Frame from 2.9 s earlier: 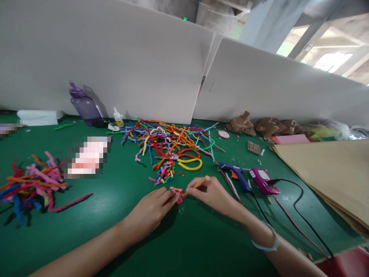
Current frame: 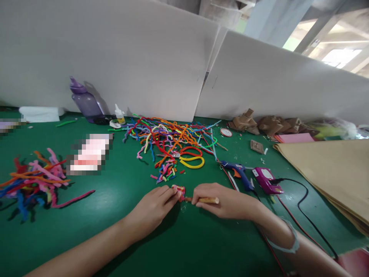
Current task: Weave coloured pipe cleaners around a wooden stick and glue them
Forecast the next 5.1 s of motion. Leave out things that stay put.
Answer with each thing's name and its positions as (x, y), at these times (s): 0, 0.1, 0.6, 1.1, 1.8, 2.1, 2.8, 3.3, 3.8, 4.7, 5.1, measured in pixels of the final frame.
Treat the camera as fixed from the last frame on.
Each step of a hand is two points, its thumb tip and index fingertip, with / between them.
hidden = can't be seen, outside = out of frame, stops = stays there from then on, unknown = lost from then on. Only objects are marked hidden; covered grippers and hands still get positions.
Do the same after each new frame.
multicoloured woven pipe cleaner piece: (179, 192) (179, 192) (179, 192) (180, 193) (180, 193) (180, 193) (176, 193) (177, 196) (177, 196) (174, 197) (151, 162)
wooden stick: (203, 200) (207, 199) (204, 195) (204, 206) (203, 204) (210, 212) (223, 186) (207, 194) (193, 190) (189, 184) (191, 181)
left hand: (170, 202)/(182, 196) (170, 203)/(181, 197) (170, 203)/(182, 196) (173, 203)/(182, 196) (173, 205)/(181, 195) (169, 204)/(182, 196) (173, 191)/(178, 192) (180, 193)/(181, 193) (180, 194)/(178, 195) (179, 205)/(176, 195) (157, 171)/(157, 156)
right hand: (200, 205)/(195, 210) (206, 203)/(200, 210) (196, 196)/(194, 201) (199, 210)/(192, 211) (197, 206)/(190, 208) (208, 218)/(199, 224) (214, 188)/(208, 190) (202, 194)/(203, 198) (189, 194)/(193, 196) (186, 190)/(188, 191) (186, 190)/(188, 190)

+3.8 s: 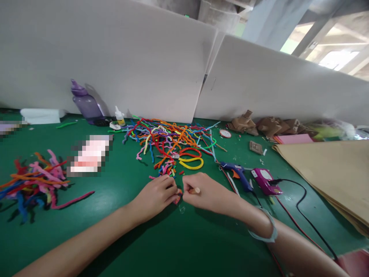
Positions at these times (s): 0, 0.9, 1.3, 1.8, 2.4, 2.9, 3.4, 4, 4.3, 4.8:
multicoloured woven pipe cleaner piece: (176, 197) (173, 198) (150, 163) (172, 199) (172, 194) (172, 186) (173, 187) (172, 188) stops
wooden stick: (192, 191) (188, 185) (190, 182) (206, 177) (200, 188) (190, 173) stops
left hand: (179, 195)/(178, 196) (178, 205)/(175, 196) (156, 172)/(157, 157) (169, 205)/(182, 198) (169, 200)/(177, 188) (171, 191)/(176, 183) (172, 189)/(171, 192) (171, 190)/(171, 192) (172, 188)/(172, 188) (166, 186)/(168, 188)
right hand: (188, 195)/(192, 197) (185, 190)/(187, 192) (185, 191)/(187, 191) (200, 177)/(198, 180) (211, 189)/(195, 184) (180, 189)/(177, 188) (181, 188)/(179, 191) (177, 189)/(178, 192) (177, 187)/(176, 190) (174, 186)/(170, 187)

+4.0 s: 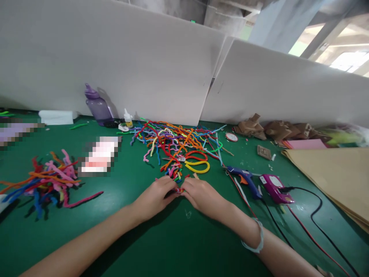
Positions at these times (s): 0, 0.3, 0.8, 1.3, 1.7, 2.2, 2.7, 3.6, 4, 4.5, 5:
multicoloured woven pipe cleaner piece: (178, 191) (179, 189) (176, 189) (176, 186) (181, 182) (180, 191) (184, 188) (180, 191) (180, 198) (184, 193) (184, 190)
left hand: (178, 193)/(177, 195) (178, 191)/(179, 192) (173, 189)/(175, 191) (174, 187)/(175, 188) (176, 186)/(176, 187) (176, 190)/(178, 191) (178, 193)/(180, 188) (177, 194)/(180, 195) (182, 187)/(180, 194) (182, 194)/(179, 200) (181, 193)/(178, 199)
right hand: (184, 193)/(184, 195) (184, 190)/(182, 193) (180, 189)/(176, 190) (178, 188)/(177, 188) (181, 189)/(182, 186) (185, 190)/(184, 195) (179, 194)/(183, 188) (187, 192)/(180, 192) (183, 192)/(184, 190) (185, 186)/(189, 194) (183, 191)/(188, 196)

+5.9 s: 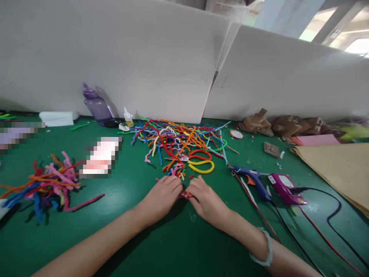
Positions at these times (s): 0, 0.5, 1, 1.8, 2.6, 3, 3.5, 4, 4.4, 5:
multicoloured woven pipe cleaner piece: (184, 195) (185, 190) (187, 193) (185, 192) (185, 197) (189, 200) (192, 217) (183, 196) (184, 200) (183, 190)
left hand: (182, 194)/(181, 194) (188, 198)/(184, 201) (186, 204)/(187, 180) (184, 200)/(184, 183) (183, 193)/(184, 201) (186, 201)/(186, 203) (191, 208)/(188, 219) (186, 200)/(186, 200) (188, 203)/(184, 205) (185, 189)/(182, 193)
right hand: (190, 195)/(187, 200) (187, 193)/(185, 183) (188, 194)/(186, 175) (186, 196)/(191, 203) (187, 200)/(188, 210) (193, 207)/(193, 210) (189, 209)/(199, 219) (190, 204)/(195, 210) (189, 206)/(190, 209) (186, 202)/(187, 209)

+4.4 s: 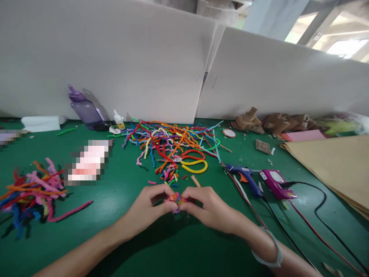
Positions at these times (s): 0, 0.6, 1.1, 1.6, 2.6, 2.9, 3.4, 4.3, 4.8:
multicoloured woven pipe cleaner piece: (175, 202) (175, 192) (176, 212) (176, 202) (172, 204) (174, 198) (172, 196) (173, 194) (177, 196)
left hand: (179, 205)/(175, 207) (176, 190)/(174, 195) (182, 207)/(178, 211) (180, 195)/(174, 204) (182, 209)/(172, 216) (179, 202)/(173, 201) (172, 195)/(171, 198) (174, 191)/(168, 201) (174, 205)/(175, 189)
right hand: (180, 207)/(182, 211) (177, 204)/(178, 211) (179, 219)/(191, 230) (182, 201)/(183, 202) (183, 209)/(183, 213) (183, 198)/(179, 202) (182, 195)/(179, 201) (177, 195)/(182, 205) (182, 189)/(188, 202)

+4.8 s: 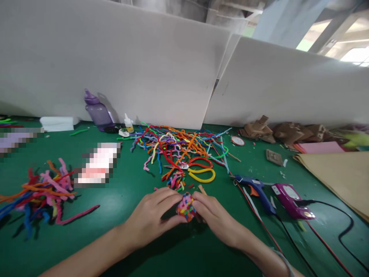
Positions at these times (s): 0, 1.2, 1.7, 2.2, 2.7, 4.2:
wooden stick: (203, 190) (203, 190) (214, 206) (208, 200) (207, 207) (203, 211)
right hand: (192, 201)/(198, 215) (191, 214)/(185, 219) (211, 204)/(212, 205) (207, 200)/(201, 201) (207, 208)/(199, 207) (206, 214)/(198, 212)

